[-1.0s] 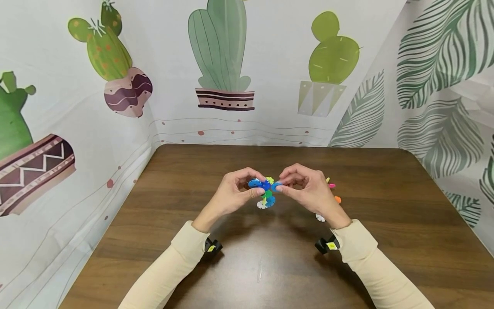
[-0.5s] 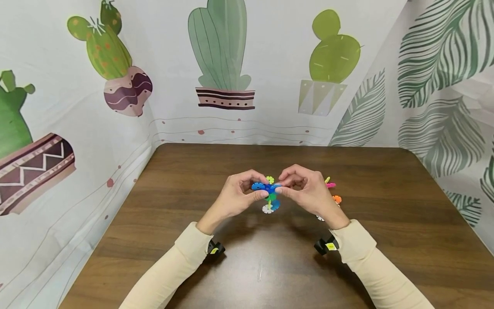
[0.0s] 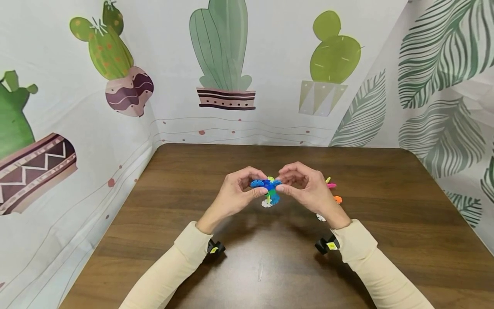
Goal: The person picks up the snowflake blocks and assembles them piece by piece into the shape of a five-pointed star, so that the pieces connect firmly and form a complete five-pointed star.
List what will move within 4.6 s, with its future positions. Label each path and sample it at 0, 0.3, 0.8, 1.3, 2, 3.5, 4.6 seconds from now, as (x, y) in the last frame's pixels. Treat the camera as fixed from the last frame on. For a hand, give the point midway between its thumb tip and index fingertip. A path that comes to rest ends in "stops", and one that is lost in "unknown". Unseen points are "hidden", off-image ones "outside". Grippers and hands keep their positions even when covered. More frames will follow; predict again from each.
blue, green, yellow and white snowflake block chain: (270, 193) (270, 194) (277, 199) (275, 197) (275, 198) (274, 197) (277, 203)
pink and yellow snowflake block cluster: (330, 184) (330, 184) (330, 184) (330, 184) (323, 186) (312, 172) (283, 180)
left hand: (268, 186) (269, 187) (272, 192) (269, 191) (270, 191) (269, 191) (274, 197)
right hand: (280, 182) (281, 182) (279, 184) (306, 170) (324, 187) (305, 178) (279, 187)

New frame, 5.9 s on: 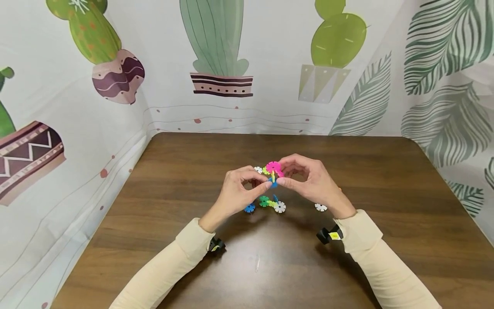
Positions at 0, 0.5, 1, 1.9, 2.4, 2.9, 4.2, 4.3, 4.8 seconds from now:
blue, green, yellow and white snowflake block chain: (264, 203) (264, 203) (265, 203) (276, 193) (278, 190) (277, 186) (278, 191) (279, 192) (279, 196)
pink and yellow snowflake block cluster: (274, 170) (275, 169) (279, 165) (282, 163) (286, 159) (288, 161) (283, 165) (282, 166) (281, 170)
left hand: (271, 185) (265, 187) (258, 206) (271, 193) (272, 188) (271, 186) (274, 191) (274, 193) (274, 197)

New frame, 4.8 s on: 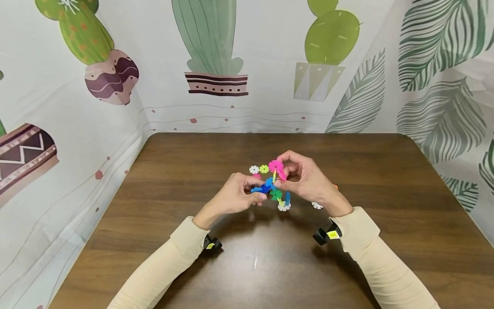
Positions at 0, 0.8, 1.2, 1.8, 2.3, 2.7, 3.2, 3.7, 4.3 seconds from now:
blue, green, yellow and white snowflake block chain: (275, 195) (275, 193) (274, 191) (276, 192) (284, 192) (282, 196) (282, 194) (283, 187) (270, 183)
light blue snowflake block: (270, 184) (271, 180) (271, 180) (273, 183) (276, 189) (279, 192) (279, 191) (271, 183) (256, 177)
pink and yellow snowflake block cluster: (276, 169) (279, 168) (281, 167) (275, 169) (272, 177) (271, 182) (268, 182) (259, 175) (245, 167)
left hand: (270, 196) (271, 194) (270, 192) (273, 194) (271, 179) (273, 184) (272, 186) (264, 177) (249, 165)
right hand: (276, 177) (276, 174) (279, 172) (281, 174) (278, 181) (275, 183) (276, 178) (284, 167) (283, 167)

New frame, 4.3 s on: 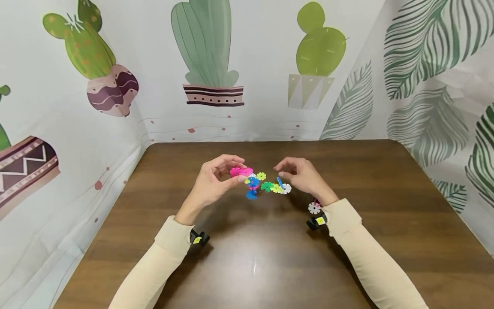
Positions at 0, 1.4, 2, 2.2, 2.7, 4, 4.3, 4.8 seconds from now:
blue, green, yellow and white snowflake block chain: (266, 187) (262, 194) (263, 196) (265, 196) (268, 193) (273, 197) (273, 200) (275, 195)
light blue snowflake block: (253, 182) (249, 187) (250, 188) (251, 188) (256, 187) (261, 191) (261, 194) (261, 189)
pink and yellow snowflake block cluster: (242, 173) (238, 176) (240, 178) (241, 178) (244, 176) (247, 181) (249, 184) (248, 179)
yellow snowflake block: (261, 176) (285, 175) (304, 173) (295, 167) (272, 168) (262, 182) (263, 183) (263, 178)
white snowflake block: (252, 176) (276, 173) (299, 168) hidden hidden hidden hidden hidden
pink snowflake block: (255, 186) (279, 180) (301, 182) stops
left hand: (245, 170) (240, 176) (242, 177) (244, 178) (246, 177) (253, 182) (255, 187) (255, 183)
right hand: (279, 172) (280, 178) (301, 175) (294, 170) (277, 167) (265, 182) (265, 183) (266, 175)

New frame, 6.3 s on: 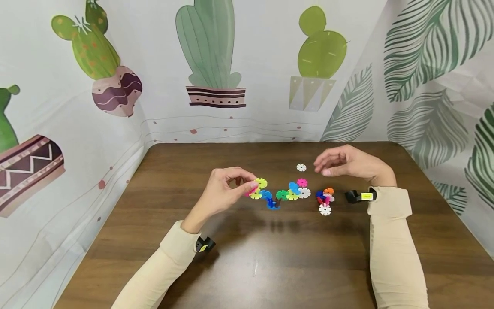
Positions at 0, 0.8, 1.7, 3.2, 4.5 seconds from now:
pink and yellow snowflake block cluster: (253, 191) (254, 192) (256, 192) (258, 198) (257, 202)
blue, orange and white snowflake block cluster: (325, 194) (314, 186) (308, 175) (278, 167) (267, 178)
right hand: (321, 171) (315, 186) (308, 175) (282, 170) (271, 177)

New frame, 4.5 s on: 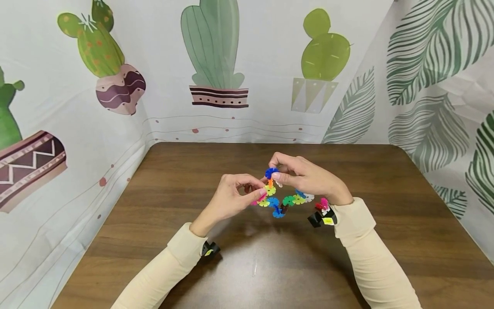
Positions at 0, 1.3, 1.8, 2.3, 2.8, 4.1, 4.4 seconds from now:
blue, orange and white snowflake block cluster: (272, 178) (278, 182) (278, 184) (279, 186) (279, 185) stops
right hand: (273, 178) (280, 182) (280, 185) (281, 186) (280, 185) (274, 190) (272, 190)

